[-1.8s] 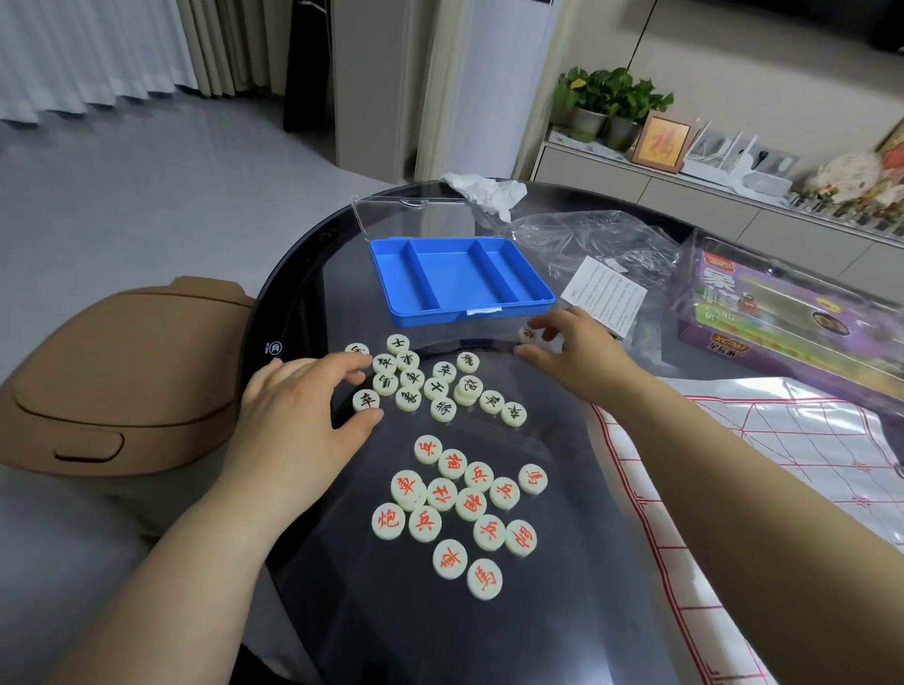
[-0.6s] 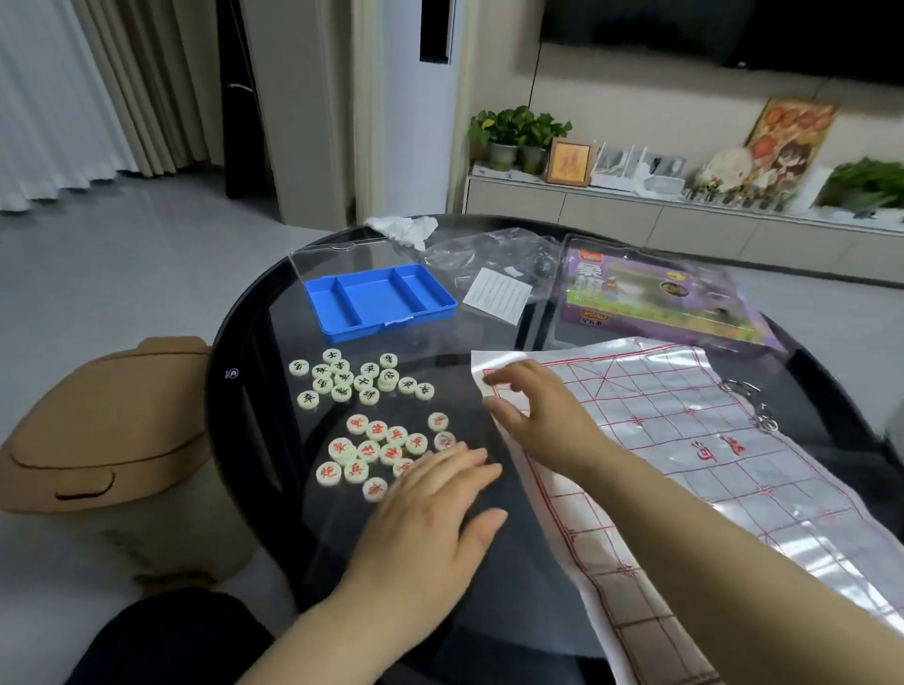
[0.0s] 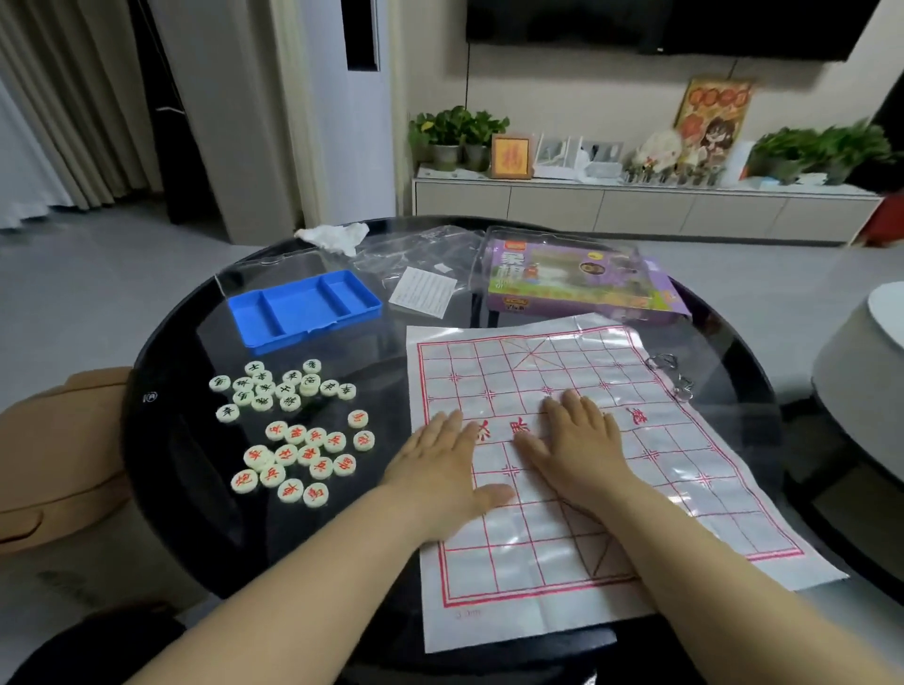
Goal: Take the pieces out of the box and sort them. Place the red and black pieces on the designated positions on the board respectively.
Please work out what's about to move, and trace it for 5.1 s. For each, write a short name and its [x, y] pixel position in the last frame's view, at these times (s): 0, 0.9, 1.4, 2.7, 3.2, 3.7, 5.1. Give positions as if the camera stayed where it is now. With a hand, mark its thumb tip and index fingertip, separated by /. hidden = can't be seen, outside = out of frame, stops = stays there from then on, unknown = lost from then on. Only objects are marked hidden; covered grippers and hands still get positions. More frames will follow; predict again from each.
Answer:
white plastic chessboard sheet with red grid: [579, 452] [560, 445] [554, 435] stops
round chess piece with red character: [363, 441] [363, 441] [363, 441] [364, 428] [443, 450] hidden hidden
round chess piece with red character: [357, 418] [357, 418] [357, 418] [364, 422] [455, 442] hidden hidden
left hand: [509, 481]/[475, 408] [514, 450]/[493, 390] [480, 457]/[473, 393] [291, 476]/[308, 460] [397, 544]/[419, 563] [397, 588]/[393, 554] [398, 582]/[392, 544]
right hand: [514, 425]/[536, 386] [639, 363]/[643, 345] [486, 437]/[483, 383] [354, 434]/[342, 420] [429, 466]/[411, 452] [327, 470]/[315, 418] [477, 443]/[464, 422]

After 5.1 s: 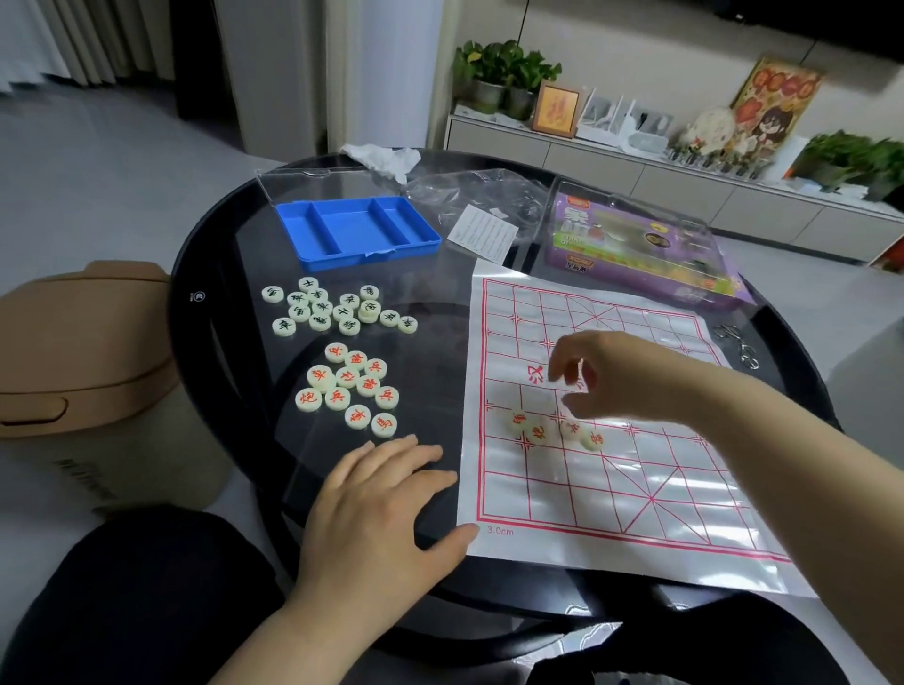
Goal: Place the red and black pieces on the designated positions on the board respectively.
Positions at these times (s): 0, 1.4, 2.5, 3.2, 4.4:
round chess piece with red character: [376, 367] [400, 369] hidden hidden hidden
round chess piece with red character: [346, 377] [383, 381] [374, 380] stops
left hand: [478, 522]/[460, 485] [465, 518]/[441, 484] [465, 517]/[442, 481] [464, 516]/[442, 479] [460, 519]/[424, 467]
right hand: [552, 398]/[536, 374] [371, 386]/[372, 357] [414, 392]/[396, 374] [523, 411]/[509, 396] [375, 393]/[353, 363]

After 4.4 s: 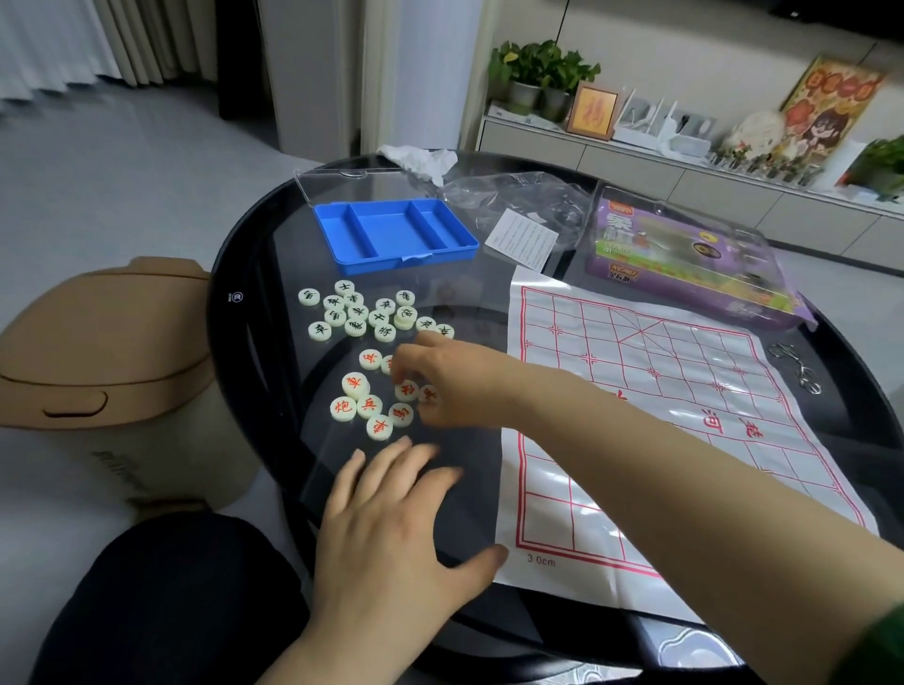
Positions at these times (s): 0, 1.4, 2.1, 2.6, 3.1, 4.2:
round chess piece with red character: [370, 359] [370, 359] [370, 359] [415, 358] [464, 357] hidden
round chess piece with red character: [388, 364] [388, 364] [388, 364] [390, 368] [479, 353] hidden
round chess piece with red character: [355, 383] [355, 383] [355, 383] [360, 373] [366, 363] hidden
round chess piece with red character: [343, 408] [343, 408] [343, 408] [346, 388] [350, 368] hidden
left hand: [502, 548]/[461, 486] [456, 469]/[436, 439] [343, 393]/[348, 360] [346, 395]/[363, 396] [378, 364]/[389, 334] [358, 414]/[370, 360]
right hand: [412, 405]/[389, 372] [575, 434]/[566, 417] [401, 371]/[367, 339] [383, 355]/[367, 347] [459, 362]/[440, 346] [477, 419]/[447, 391]

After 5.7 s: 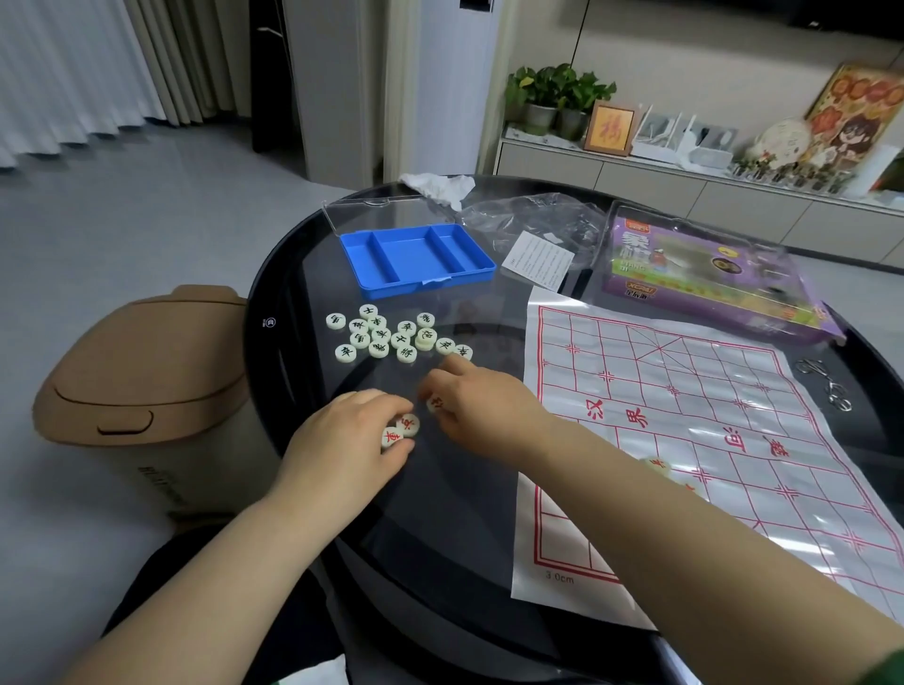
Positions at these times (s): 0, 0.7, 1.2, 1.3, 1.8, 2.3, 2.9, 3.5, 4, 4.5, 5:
round chess piece with red character: [407, 424] [431, 410] [458, 419] [482, 428] [564, 477] hidden hidden hidden hidden hidden hidden
round chess piece with black character: [463, 352] [463, 352] [463, 352] [463, 352] [463, 352] [463, 352] [473, 343] [483, 333] [625, 345] [654, 355] [651, 358]
left hand: [416, 417]/[417, 384] [440, 395]/[446, 365] [471, 415]/[467, 412] [494, 423]/[491, 421] [607, 475]/[603, 435] [396, 360]/[393, 321] [413, 345]/[392, 301] [419, 353]/[409, 305] [497, 371]/[511, 355] [602, 348]/[613, 309] [527, 344]/[529, 325]
right hand: [431, 397]/[414, 379] [613, 418]/[591, 403] [633, 433]/[617, 406] [650, 413]/[636, 403] [666, 417]/[658, 416] [492, 378]/[486, 326] [429, 333]/[426, 321] [472, 329]/[461, 318] [616, 341]/[600, 331] [643, 353]/[628, 340] [634, 356]/[629, 335]

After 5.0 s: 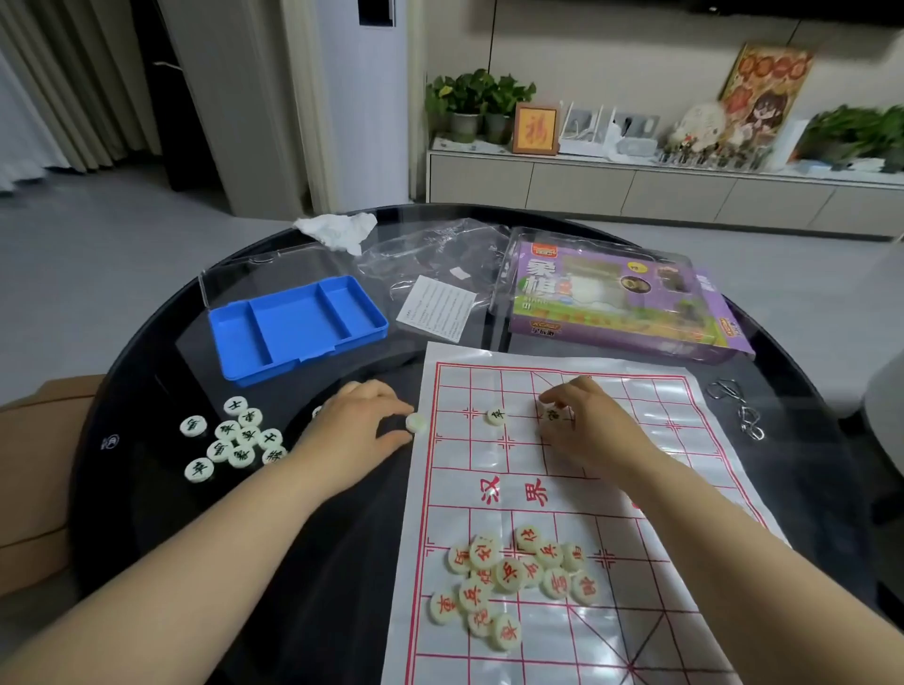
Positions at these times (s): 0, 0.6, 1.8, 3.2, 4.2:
left hand: [416, 421]/[421, 393] [436, 401]/[415, 420] [239, 467]/[243, 410] [462, 422]/[462, 382] [288, 449]/[303, 437]
right hand: [537, 413]/[534, 385] [545, 421]/[545, 393] [315, 429]/[291, 392] [480, 427]/[469, 406] [330, 443]/[324, 429]

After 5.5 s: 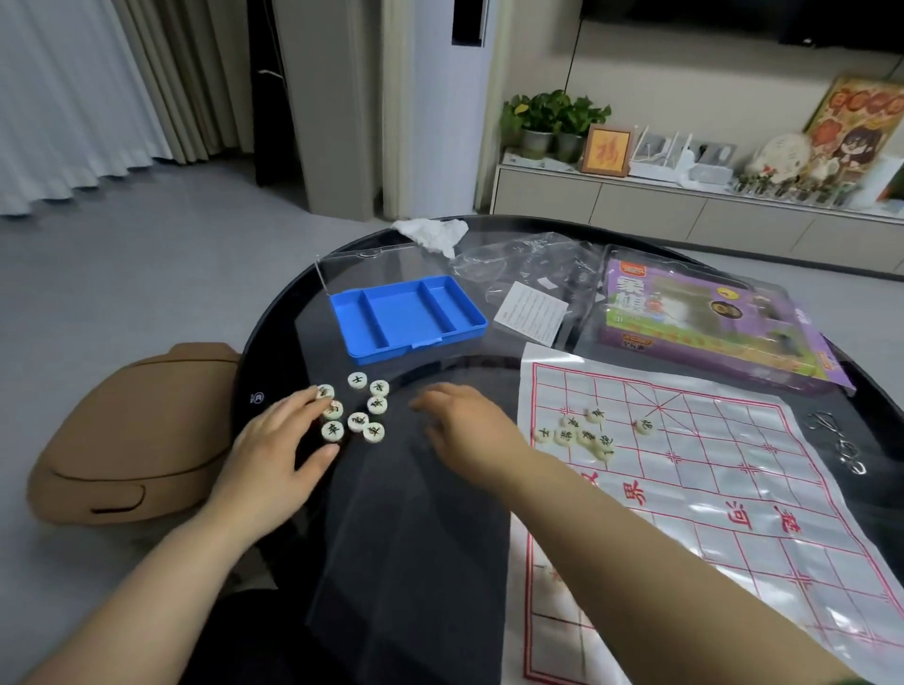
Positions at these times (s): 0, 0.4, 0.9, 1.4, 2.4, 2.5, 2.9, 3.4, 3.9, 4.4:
left hand: [339, 440]/[333, 389] [333, 439]/[340, 426] [361, 427]/[334, 376] [366, 403]/[359, 391] [568, 442]/[559, 415] [579, 439]/[569, 412] [479, 437]/[461, 426] [399, 437]/[392, 397] [317, 400]/[313, 365] [334, 385]/[336, 355]
right hand: [433, 417]/[404, 392] [397, 417]/[362, 400] [399, 417]/[400, 361] [404, 410]/[400, 400] [617, 428]/[602, 409] [619, 430]/[605, 409] [572, 431]/[557, 399] [462, 450]/[436, 431] [400, 416]/[374, 391] [405, 418]/[390, 404]

